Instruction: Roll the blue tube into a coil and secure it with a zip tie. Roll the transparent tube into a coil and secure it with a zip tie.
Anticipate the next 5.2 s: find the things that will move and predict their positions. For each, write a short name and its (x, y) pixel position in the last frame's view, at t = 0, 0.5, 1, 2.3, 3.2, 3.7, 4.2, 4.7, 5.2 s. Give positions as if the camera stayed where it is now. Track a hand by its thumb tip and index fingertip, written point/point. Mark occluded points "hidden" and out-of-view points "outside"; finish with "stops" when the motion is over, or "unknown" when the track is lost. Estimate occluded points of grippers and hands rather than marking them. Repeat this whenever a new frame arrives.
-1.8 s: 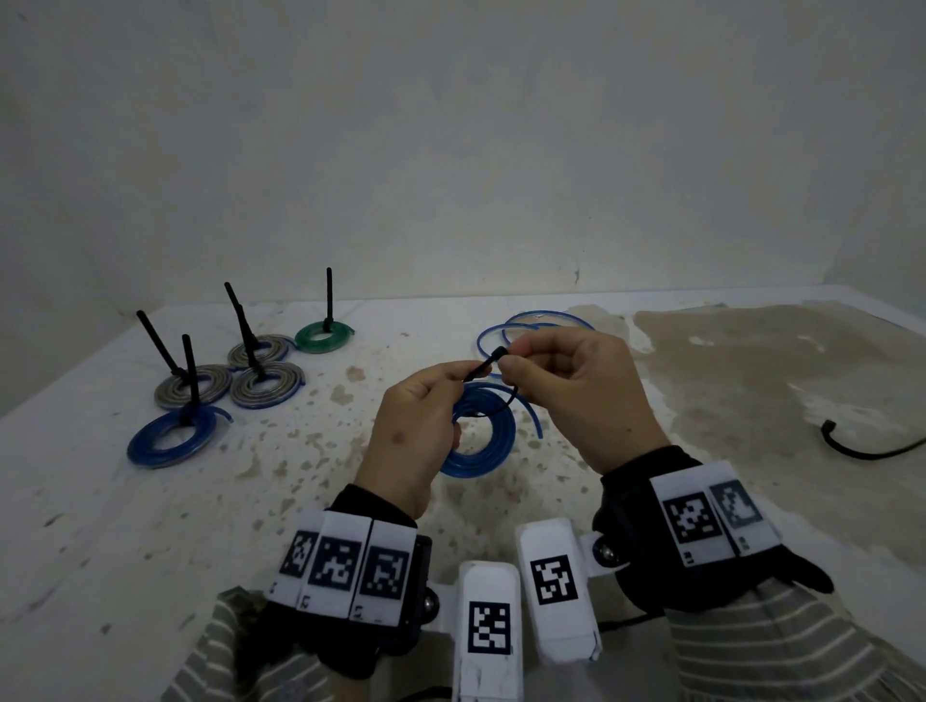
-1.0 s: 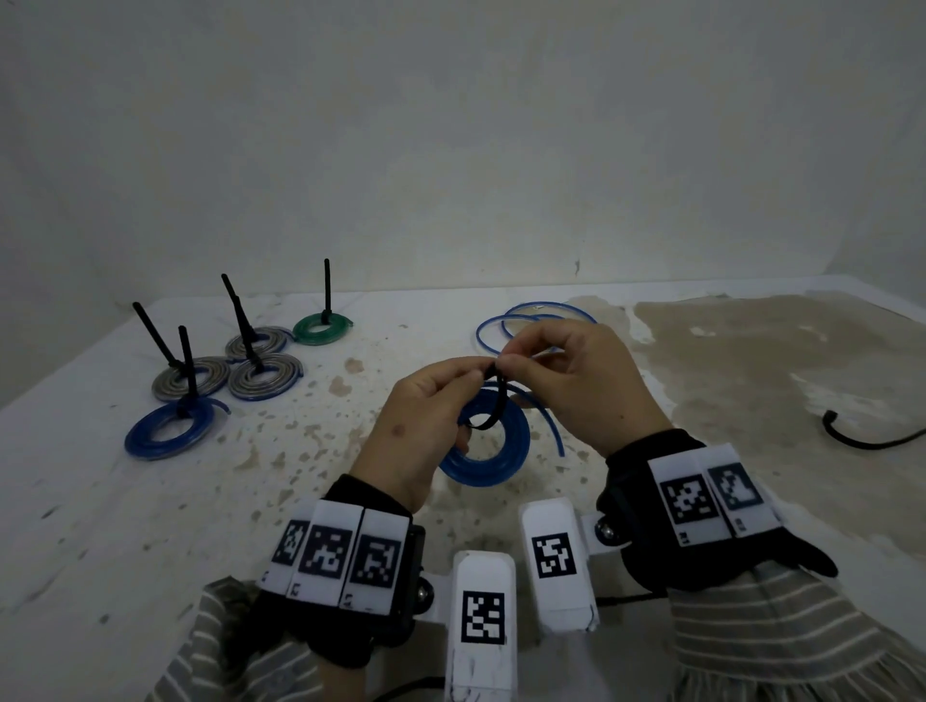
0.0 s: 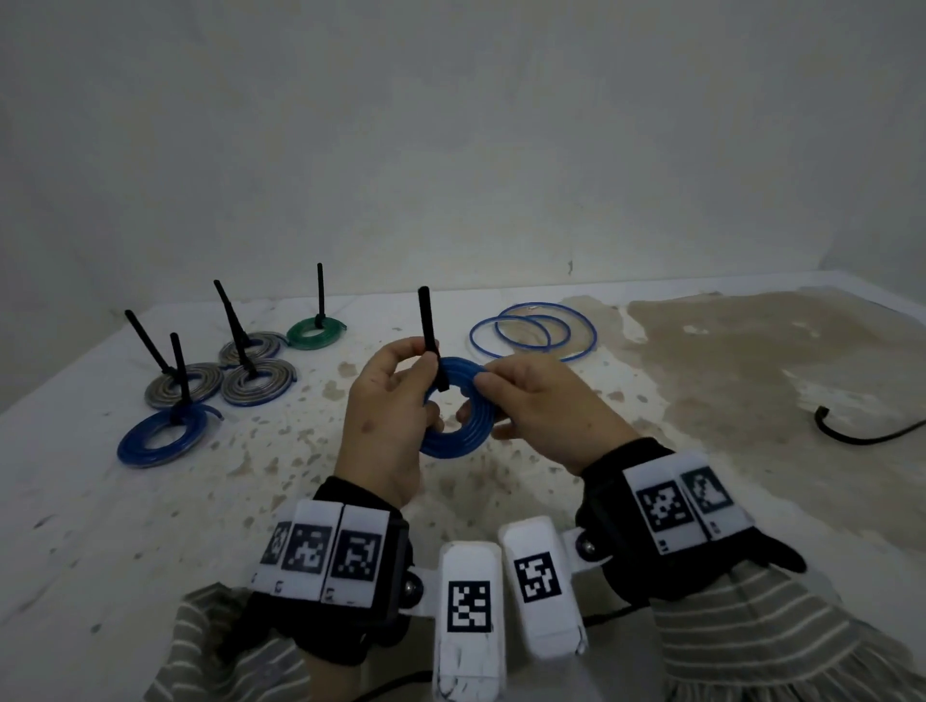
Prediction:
blue coiled tube: (456, 408) (454, 441) (468, 456) (442, 423) (244, 437) stops
black zip tie: (430, 336) (460, 359) (474, 362) (430, 334) (237, 363) stops
transparent tube with blue stripe: (532, 331) (532, 331) (532, 331) (532, 331) (498, 331) (495, 329) (527, 344) (504, 338) (480, 334)
left hand: (430, 354)/(441, 347) (454, 379)/(456, 379) (477, 387)/(471, 396) (425, 381)/(434, 385) (245, 401)/(207, 413) (431, 361)/(414, 345) (504, 396)/(492, 354) (507, 333)/(500, 345) (468, 325)/(475, 343)
right hand: (471, 373)/(460, 407) (462, 395)/(459, 408) (462, 353)/(454, 379) (454, 387)/(438, 391) (526, 358)/(538, 351) (528, 340)/(524, 337) (540, 406)/(521, 393) (512, 326)/(499, 330) (527, 267)/(519, 270)

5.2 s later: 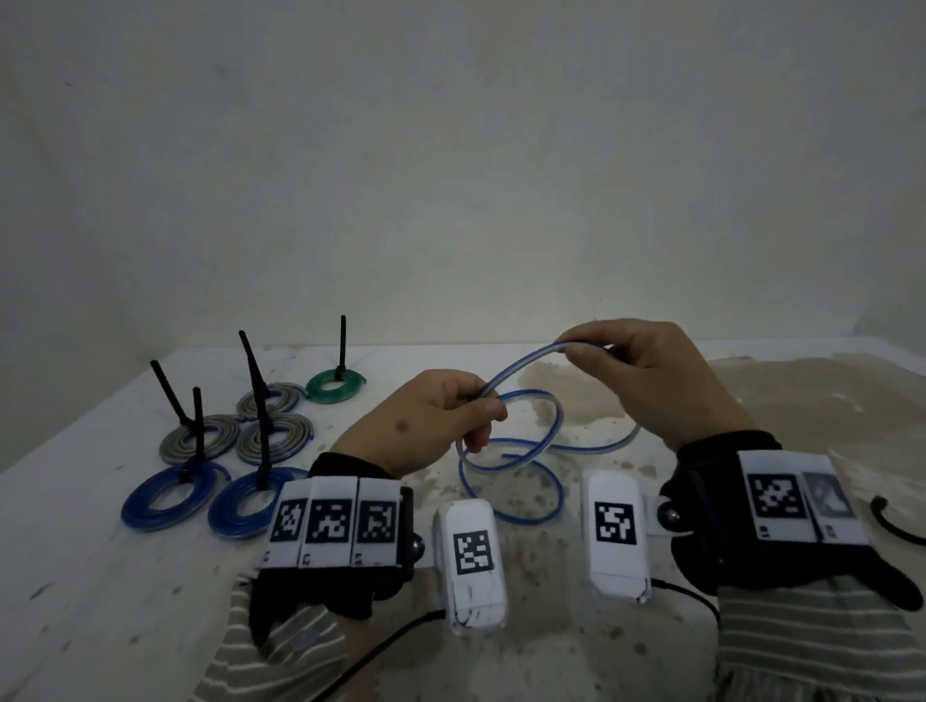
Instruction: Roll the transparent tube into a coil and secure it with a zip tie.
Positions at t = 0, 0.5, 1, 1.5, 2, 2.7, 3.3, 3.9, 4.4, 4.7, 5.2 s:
transparent tube with blue stripe: (521, 431) (509, 456) (533, 496) (507, 512) (501, 469) (500, 446) (530, 508) (479, 472) (503, 506) (520, 509) (471, 418)
left hand: (497, 399)/(505, 420) (458, 385)/(475, 415) (509, 488)/(536, 471) (485, 437)/(511, 468) (464, 439)/(476, 419) (483, 434)/(452, 373) (501, 503)/(511, 500) (449, 450)/(456, 445) (494, 480)/(496, 480) (509, 499)/(517, 494) (458, 413)/(461, 417)
right hand: (561, 342)/(554, 348) (550, 388)/(550, 398) (533, 420)/(519, 427) (539, 417)/(523, 420) (572, 398)/(553, 404) (527, 410)/(518, 397) (593, 382)/(576, 392) (573, 436)/(558, 428) (543, 448)/(507, 428) (549, 413)/(542, 413) (521, 424)/(505, 431)

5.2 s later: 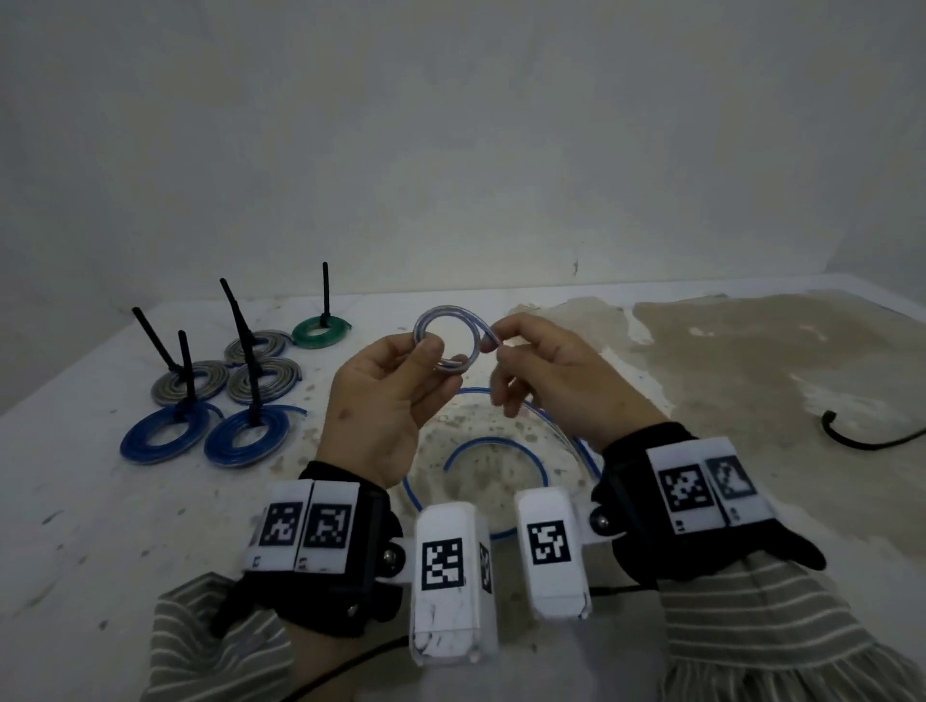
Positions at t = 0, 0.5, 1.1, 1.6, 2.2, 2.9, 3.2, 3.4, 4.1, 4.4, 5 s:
transparent tube with blue stripe: (449, 342) (477, 369) (484, 376) (487, 378) (486, 396) (499, 410) (494, 402) (484, 373) (499, 394) (486, 353) (491, 392)
left hand: (435, 337)/(438, 340) (486, 383)/(487, 381) (470, 376)/(470, 376) (502, 409)/(498, 410) (473, 380)/(478, 381) (500, 421)/(503, 396) (490, 399)/(489, 389) (479, 380)/(474, 376) (485, 387)/(487, 382) (471, 357)/(471, 371) (487, 390)/(486, 380)
right hand: (496, 346)/(481, 352) (493, 345)/(486, 369) (500, 332)/(477, 349) (500, 345)/(487, 372) (483, 358)/(477, 366) (490, 362)/(472, 374) (492, 357)/(478, 372) (506, 338)/(485, 360) (494, 349)/(486, 358) (508, 332)/(486, 335) (483, 355)/(472, 355)

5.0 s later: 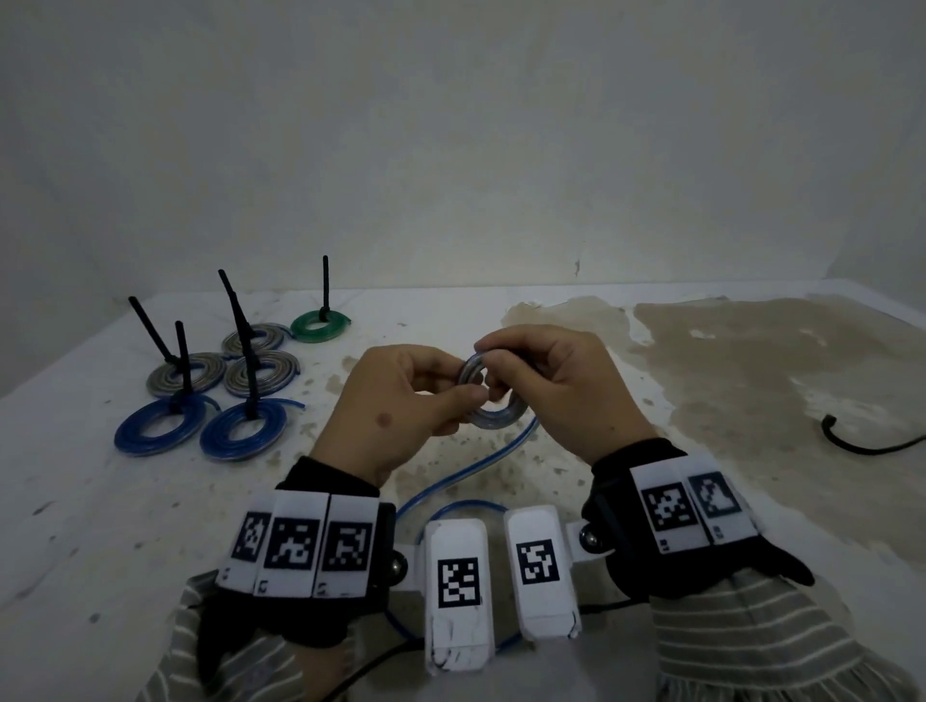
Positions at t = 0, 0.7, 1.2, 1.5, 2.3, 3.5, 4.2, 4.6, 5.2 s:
transparent tube with blue stripe: (493, 389) (494, 372) (491, 382) (499, 382) (492, 402) (487, 382) (486, 350) (498, 381) (492, 395)
left hand: (490, 387)/(488, 376) (471, 365)/(466, 345) (468, 379)/(468, 383) (480, 382)/(484, 366) (486, 397)/(485, 380) (472, 365)/(473, 362) (475, 369)/(472, 357) (499, 394)/(492, 369) (482, 399)/(476, 395)
right hand: (486, 351)/(475, 351) (508, 347)/(486, 355) (492, 363)/(484, 350) (498, 362)/(493, 354) (490, 365)/(479, 365) (502, 351)/(492, 356) (513, 337)/(498, 326) (512, 354)/(494, 342) (491, 359)/(480, 357)

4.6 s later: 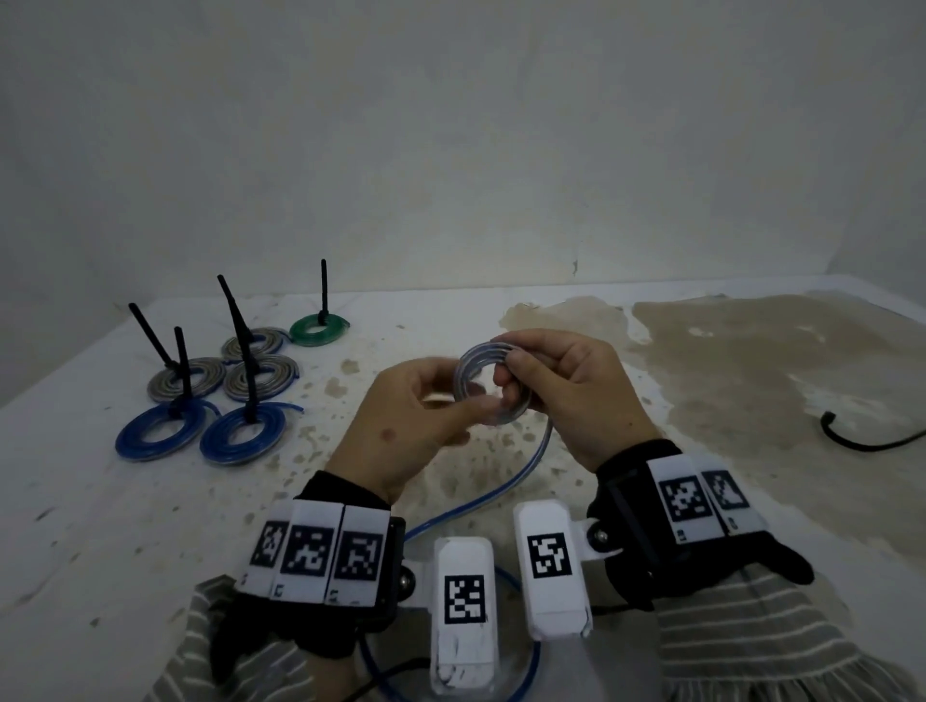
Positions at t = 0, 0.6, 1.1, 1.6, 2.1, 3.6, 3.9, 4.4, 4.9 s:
transparent tube with blue stripe: (493, 382) (488, 396) (489, 396) (502, 395) (482, 360) (500, 376) (509, 411) (475, 361) (492, 412)
left hand: (494, 395)/(488, 371) (478, 400)/(472, 397) (481, 401)/(465, 400) (505, 406)/(503, 397) (473, 376)/(466, 370) (495, 383)/(496, 393) (498, 401)/(494, 383) (460, 367)/(460, 368) (481, 385)/(481, 346)
right hand: (507, 356)/(489, 343) (487, 360)/(475, 359) (495, 356)/(481, 366) (501, 352)/(485, 371) (502, 333)/(484, 350) (514, 341)/(494, 331) (502, 368)/(480, 380) (503, 340)/(481, 342) (489, 368)/(469, 372)

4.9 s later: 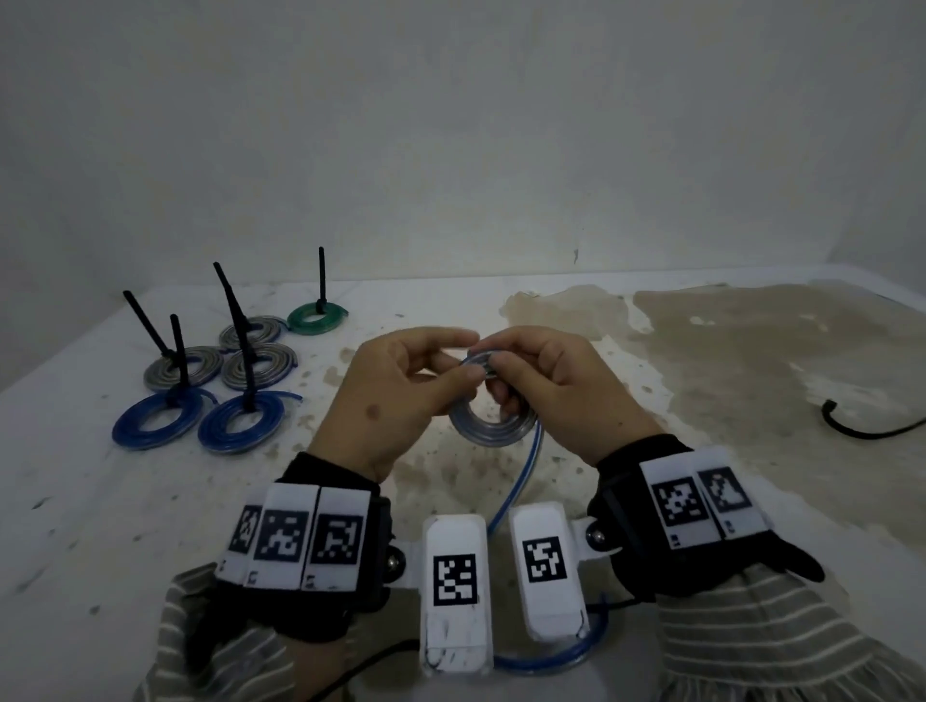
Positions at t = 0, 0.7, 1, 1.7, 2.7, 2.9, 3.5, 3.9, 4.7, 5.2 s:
transparent tube with blue stripe: (493, 400) (486, 393) (500, 373) (475, 379) (493, 351) (499, 364) (489, 364) (496, 367) (489, 366) (490, 405)
left hand: (482, 372)/(482, 333) (475, 370)/(436, 282) (493, 375)/(482, 349) (464, 379)/(459, 354) (485, 369)/(491, 372) (497, 391)/(495, 390) (482, 371)/(477, 366) (490, 377)/(492, 374) (473, 366)/(470, 371) (485, 382)/(491, 368)
right hand: (490, 355)/(470, 359) (486, 345)/(469, 361) (511, 334)/(491, 352) (483, 345)/(469, 359) (523, 313)/(495, 344) (523, 318)/(504, 354) (504, 316)/(481, 341) (520, 313)/(505, 360) (524, 313)/(495, 356) (497, 344)/(494, 392)

